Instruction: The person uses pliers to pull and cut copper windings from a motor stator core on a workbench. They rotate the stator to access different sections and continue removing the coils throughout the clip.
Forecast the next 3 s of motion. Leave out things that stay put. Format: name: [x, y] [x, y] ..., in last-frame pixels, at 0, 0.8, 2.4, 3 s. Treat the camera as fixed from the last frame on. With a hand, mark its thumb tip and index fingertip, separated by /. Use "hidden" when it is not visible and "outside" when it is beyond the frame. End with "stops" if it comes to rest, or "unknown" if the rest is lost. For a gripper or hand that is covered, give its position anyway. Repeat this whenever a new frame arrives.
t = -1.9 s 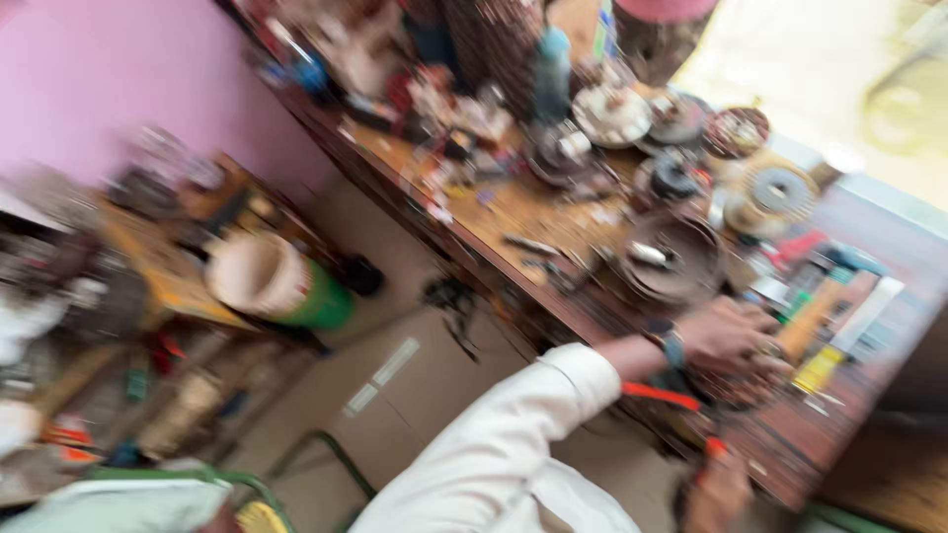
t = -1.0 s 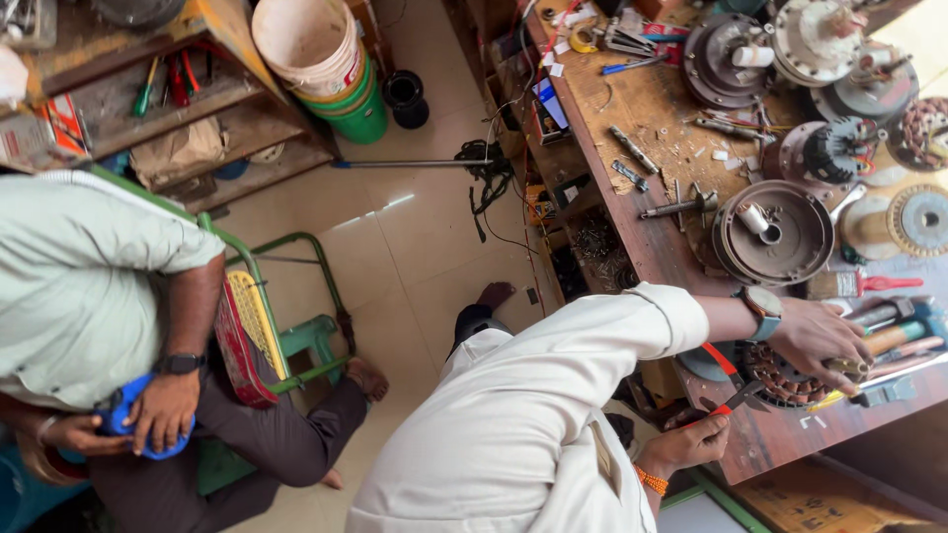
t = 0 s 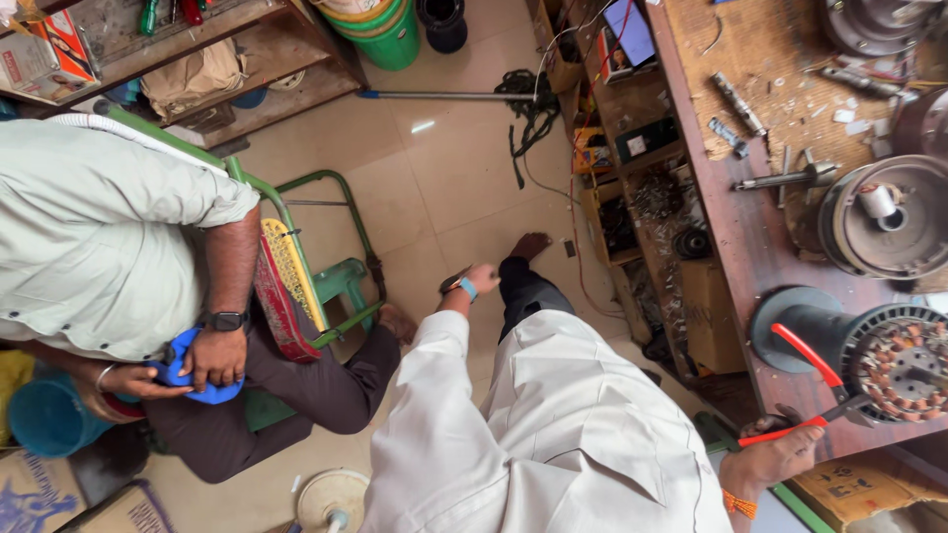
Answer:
red-handled cutting pliers: [840, 409] [798, 416] [795, 393] [799, 432]
round motor stator with copper windings and shaft: [907, 367] [907, 367] [904, 370] [872, 368]
left hand: [509, 278]/[501, 270] [575, 228]/[560, 220] [886, 376]/outside outside
right hand: [827, 429]/[779, 411] [787, 445]/[767, 436] [768, 405]/[747, 380] [781, 429]/[763, 411]

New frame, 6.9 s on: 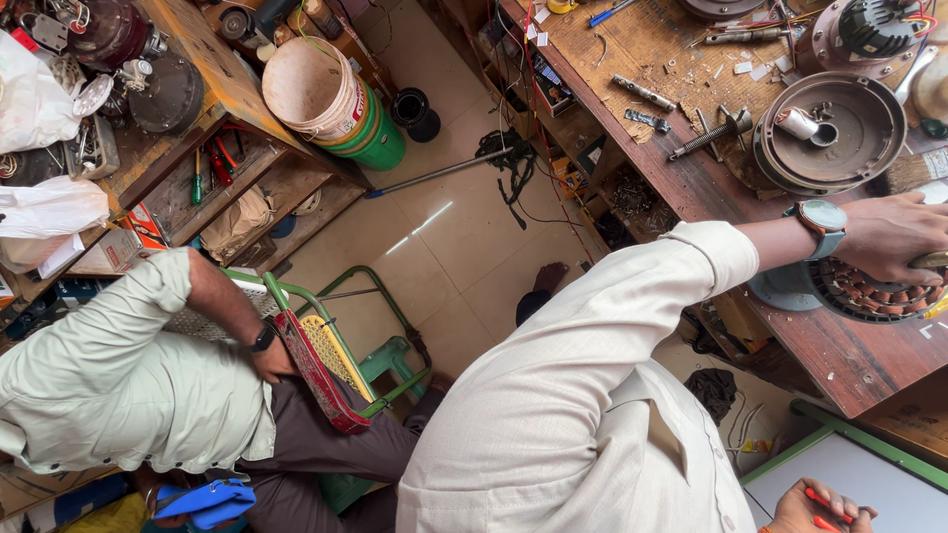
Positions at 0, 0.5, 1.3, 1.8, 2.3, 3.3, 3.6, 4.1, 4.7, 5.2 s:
red-handled cutting pliers: [824, 508] [822, 507] [890, 458] outside outside [815, 346] [788, 337] [771, 325] [779, 316] [789, 313]
round motor stator with copper windings and shaft: hidden hidden [883, 272] [869, 267] [899, 261] [865, 274] [849, 272] [840, 278] [843, 262] [861, 256]
right hand: [879, 502]/[882, 501] [883, 500]/[885, 500] [857, 452]/[832, 437] outside/[932, 459] outside [831, 392]/[818, 369] [803, 379]/[786, 360] [781, 363]/[759, 357] [793, 345]/[792, 338] [800, 350]/[785, 335]

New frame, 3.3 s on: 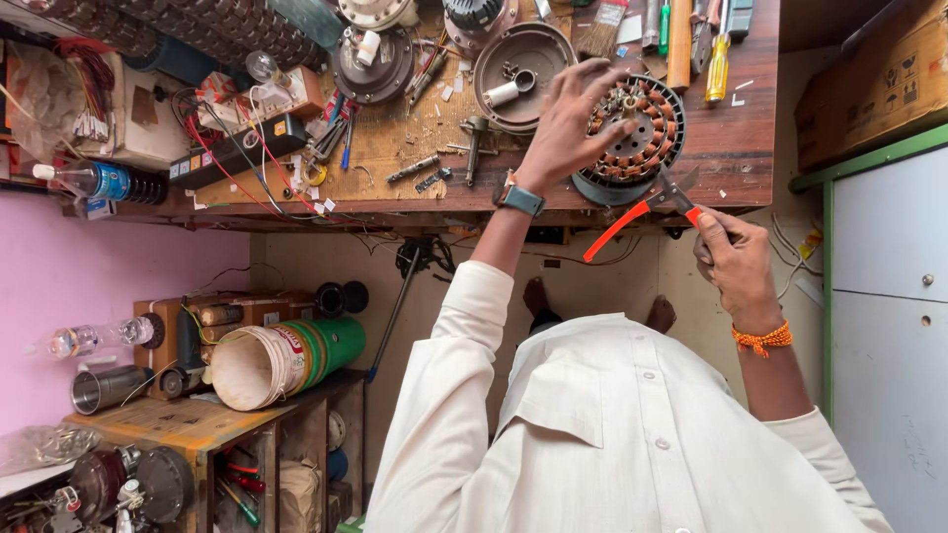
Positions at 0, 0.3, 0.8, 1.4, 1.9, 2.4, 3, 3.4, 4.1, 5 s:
red-handled cutting pliers: [664, 200] [649, 208] [638, 209] [636, 196] [635, 192] [607, 199] [633, 199] [631, 200] [646, 188] [666, 195]
left hand: [633, 127]/[622, 68] [655, 126]/[654, 86] [656, 132]/[655, 91] [646, 115]/[650, 80] [597, 137]/[575, 115] [621, 258]/[614, 267] [602, 250]/[596, 262] [589, 159]/[569, 133] [655, 94]/[646, 51] [630, 200]/[624, 187]
right hand: [705, 217]/[686, 209] [687, 225]/[669, 221] [671, 225]/[659, 233] [665, 204]/[662, 199] [668, 206]/[653, 204] [609, 223]/[596, 225] [631, 216]/[601, 220] [624, 204]/[596, 219] [634, 196]/[638, 190] [687, 203]/[687, 196]

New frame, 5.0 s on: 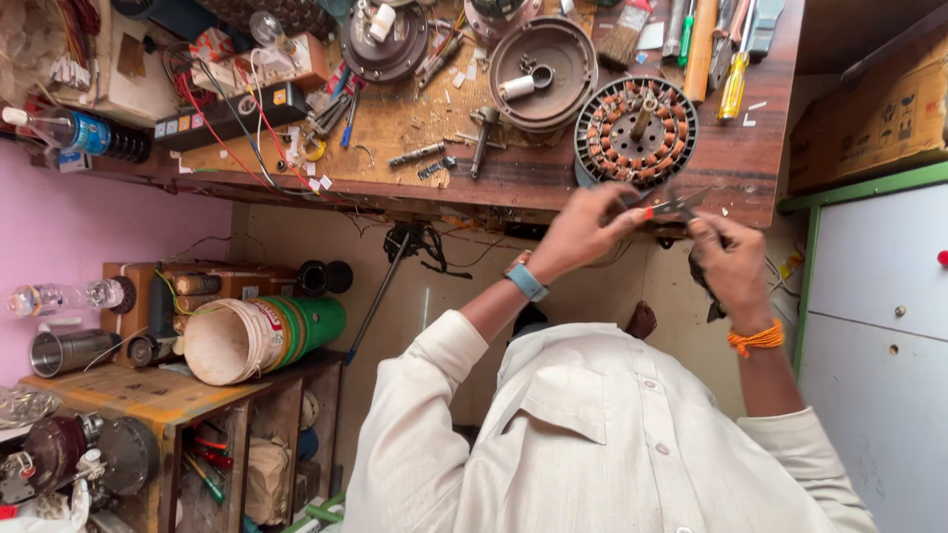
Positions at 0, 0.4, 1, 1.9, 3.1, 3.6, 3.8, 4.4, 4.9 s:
red-handled cutting pliers: [673, 210] [648, 196] [627, 178] [628, 182] [634, 216] [679, 188] [655, 201] [647, 192] [641, 199]
left hand: [637, 212]/[630, 198] [664, 129]/[668, 75] [663, 94]/[677, 52] [587, 221]/[576, 238] [602, 127]/[597, 100] [661, 214]/[662, 247] [618, 211]/[606, 206] [662, 102]/[658, 70] [654, 107]/[659, 76]
right hand: [693, 220]/[692, 213] [678, 207]/[660, 224] [638, 182]/[642, 184] [646, 196]/[644, 171] [628, 234]/[628, 227] [695, 206]/[695, 180] [681, 219]/[677, 199] [670, 213]/[656, 202] [670, 217]/[659, 213]

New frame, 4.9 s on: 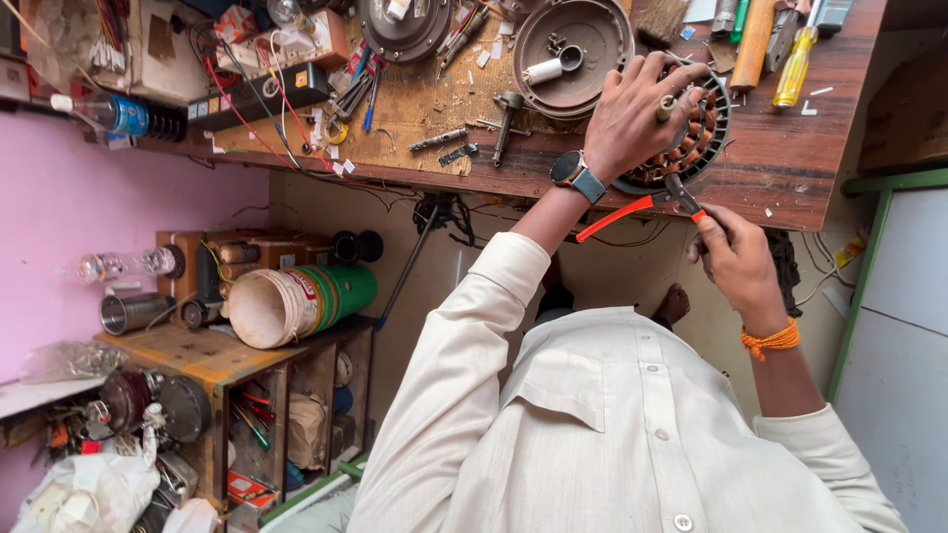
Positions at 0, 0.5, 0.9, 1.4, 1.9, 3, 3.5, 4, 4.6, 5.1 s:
red-handled cutting pliers: [674, 198] [670, 190] [667, 192] [677, 196] [687, 184] [677, 191] [674, 181] [692, 198] [764, 221] [717, 199]
round motor stator with copper windings and shaft: [667, 126] [670, 118] [674, 117] [668, 108] [675, 108] [669, 115] [669, 115] [668, 117] [679, 114] [679, 114]
left hand: [696, 96]/[704, 59] [697, 98]/[712, 57] [687, 110]/[681, 53] [631, 250]/[622, 257] [681, 119]/[654, 49] [631, 251]/[631, 251] [632, 250]/[601, 251] [648, 154]/[622, 87] [661, 141]/[662, 120] [680, 210]/[670, 225]
right hand: [704, 221]/[693, 213] [688, 200]/[687, 196] [684, 212]/[682, 203] [668, 220]/[627, 221] [679, 222]/[672, 193] [691, 231]/[695, 183] [668, 204]/[641, 210] [669, 219]/[675, 218] [764, 235]/[757, 231] [744, 219]/[739, 195]

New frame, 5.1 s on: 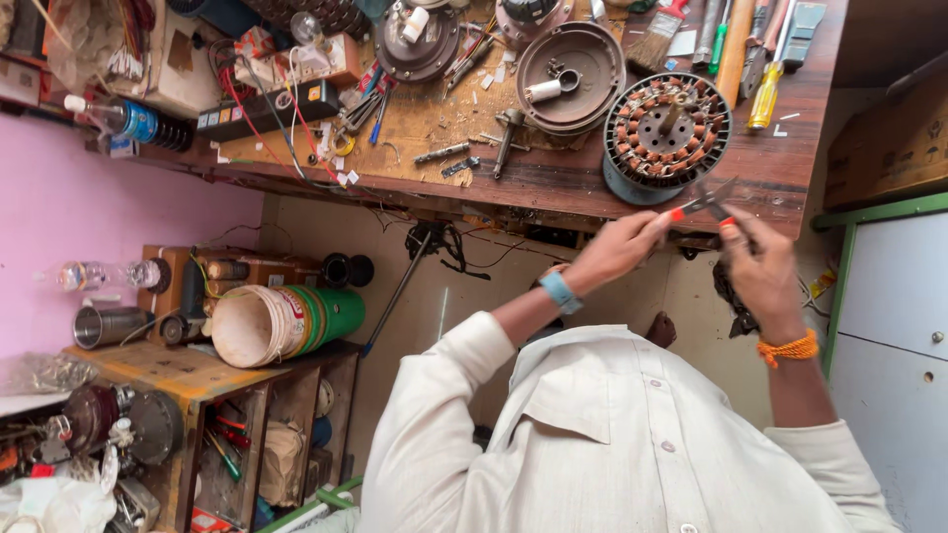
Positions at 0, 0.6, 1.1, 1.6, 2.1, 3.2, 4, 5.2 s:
red-handled cutting pliers: [704, 207] [676, 198] [670, 205] [670, 204] [671, 199] [676, 205] [717, 206] [671, 208]
left hand: [670, 218]/[660, 235] [704, 116]/[706, 83] [698, 122]/[708, 72] [697, 116]/[706, 78] [623, 175]/[601, 159] [703, 120]/[703, 68] [677, 223]/[677, 238] [706, 117]/[710, 102]
right hand: [729, 222]/[723, 203] [706, 218]/[697, 230] [686, 220]/[683, 228] [696, 214]/[696, 209] [689, 226]/[681, 211] [665, 225]/[671, 212] [734, 221]/[735, 200] [690, 218]/[688, 211]

